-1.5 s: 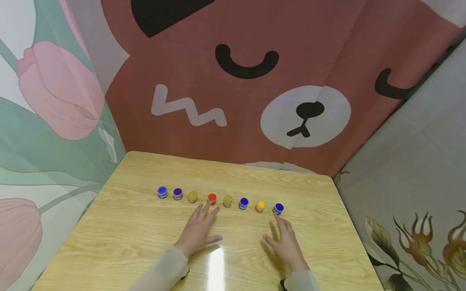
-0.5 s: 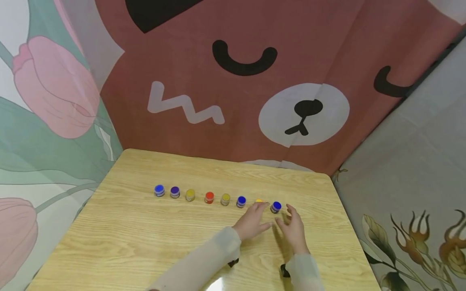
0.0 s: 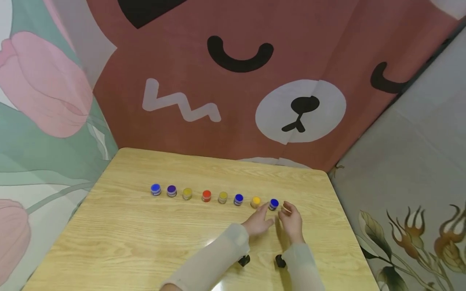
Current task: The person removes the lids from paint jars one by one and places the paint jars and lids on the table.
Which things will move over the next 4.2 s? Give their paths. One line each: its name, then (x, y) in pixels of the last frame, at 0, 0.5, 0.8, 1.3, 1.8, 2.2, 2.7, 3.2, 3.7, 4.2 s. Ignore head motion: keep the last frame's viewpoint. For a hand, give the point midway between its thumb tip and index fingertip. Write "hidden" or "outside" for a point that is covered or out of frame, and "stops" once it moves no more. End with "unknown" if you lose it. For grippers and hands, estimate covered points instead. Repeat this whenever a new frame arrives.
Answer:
small dark blue paint jar: (274, 205) (274, 205) (273, 206) (272, 208) (270, 214) (265, 218) (261, 222) stops
round dark blue jar lid: (275, 203) (275, 203) (274, 202) (273, 205) (271, 212) (266, 216) (261, 219) stops
left hand: (273, 211) (272, 211) (272, 211) (272, 212) (267, 216) (263, 218) stops
right hand: (285, 208) (282, 207) (280, 207) (279, 210) (276, 215) (270, 219) (265, 222) stops

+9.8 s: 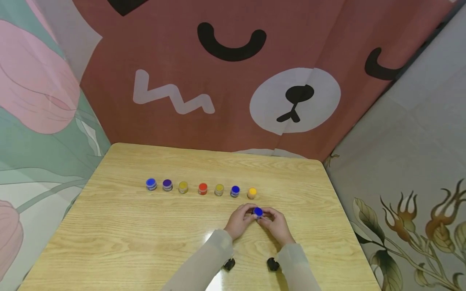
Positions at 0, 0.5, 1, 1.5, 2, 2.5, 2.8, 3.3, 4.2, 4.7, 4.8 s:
small dark blue paint jar: (258, 214) (258, 214) (258, 214) (258, 214) (258, 214) (258, 215) (257, 215) (259, 212) (273, 199) stops
round dark blue jar lid: (258, 211) (258, 211) (258, 210) (258, 210) (259, 210) (259, 210) (257, 208) (248, 206) (254, 225) (258, 230) (260, 230)
left hand: (260, 211) (259, 211) (257, 210) (258, 209) (260, 212) (260, 213) (259, 210) (252, 206) (258, 227) (262, 231) (263, 230)
right hand: (260, 216) (260, 216) (260, 216) (259, 216) (259, 215) (258, 216) (259, 215) (261, 213) (276, 201) stops

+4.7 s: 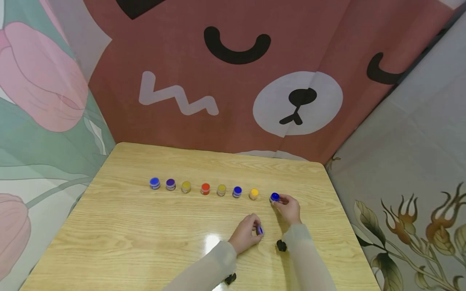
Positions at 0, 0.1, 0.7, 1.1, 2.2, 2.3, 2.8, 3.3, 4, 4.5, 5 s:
small bright yellow paint jar: (254, 194) (254, 194) (254, 194) (254, 194) (254, 194) (254, 194) (254, 193) (254, 197) (248, 210) stops
left hand: (264, 231) (264, 230) (265, 229) (265, 229) (253, 210) (252, 207) (250, 201) (250, 201) (246, 209) stops
right hand: (278, 200) (277, 200) (278, 200) (278, 200) (266, 202) (265, 201) (261, 198) (259, 202) (251, 211) stops

